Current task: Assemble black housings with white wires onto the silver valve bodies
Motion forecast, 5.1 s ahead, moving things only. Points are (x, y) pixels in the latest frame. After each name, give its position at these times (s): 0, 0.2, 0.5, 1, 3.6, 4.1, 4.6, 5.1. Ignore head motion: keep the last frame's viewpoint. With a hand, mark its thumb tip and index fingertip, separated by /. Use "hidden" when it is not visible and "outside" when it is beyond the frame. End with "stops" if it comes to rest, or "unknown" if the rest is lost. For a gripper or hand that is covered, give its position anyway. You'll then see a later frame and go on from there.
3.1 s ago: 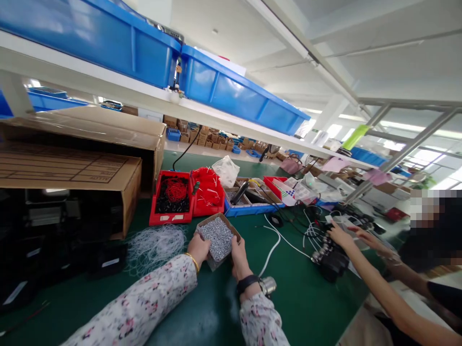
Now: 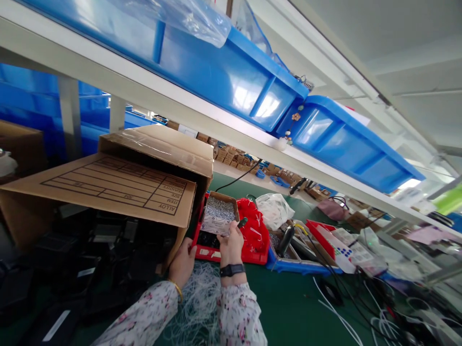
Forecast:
left hand: (193, 246)/(195, 247) (194, 246)/(195, 247) (193, 255)/(189, 243) (185, 297)/(190, 299) unknown
right hand: (233, 223)/(232, 224) (230, 227)/(230, 230) (237, 248)/(238, 242) (199, 297)/(203, 276) unknown

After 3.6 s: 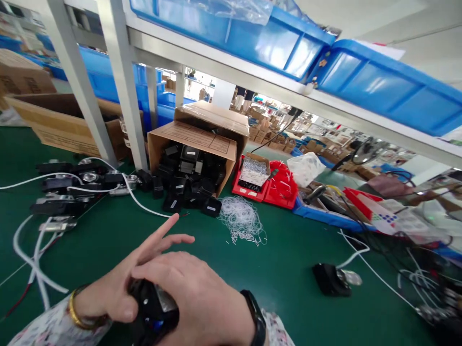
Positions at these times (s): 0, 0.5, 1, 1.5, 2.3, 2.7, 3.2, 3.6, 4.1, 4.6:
black housing with white wire and silver valve body: (153, 309) (237, 250) (191, 258) (203, 255) (205, 256) (204, 257) (204, 255) (204, 254) (218, 268) (215, 265)
thin clear gasket ring: hidden hidden hidden hidden hidden hidden (271, 283) (264, 296) (271, 289) (219, 311)
right hand: outside/(130, 280) (223, 255)/(235, 232) (190, 267)/(194, 239) (242, 198)/(244, 202) (269, 176)/(270, 180) (251, 193)/(252, 201) (267, 258)/(269, 265) (292, 283)/(295, 289) (283, 281)/(285, 289) (228, 276)/(232, 283)

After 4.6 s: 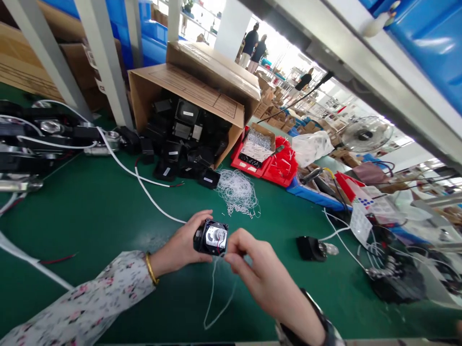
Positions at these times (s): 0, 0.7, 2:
thin clear gasket ring: (220, 288) (215, 235) hidden
right hand: (230, 253)/(235, 261) (222, 225)/(223, 228) (211, 223)/(215, 232)

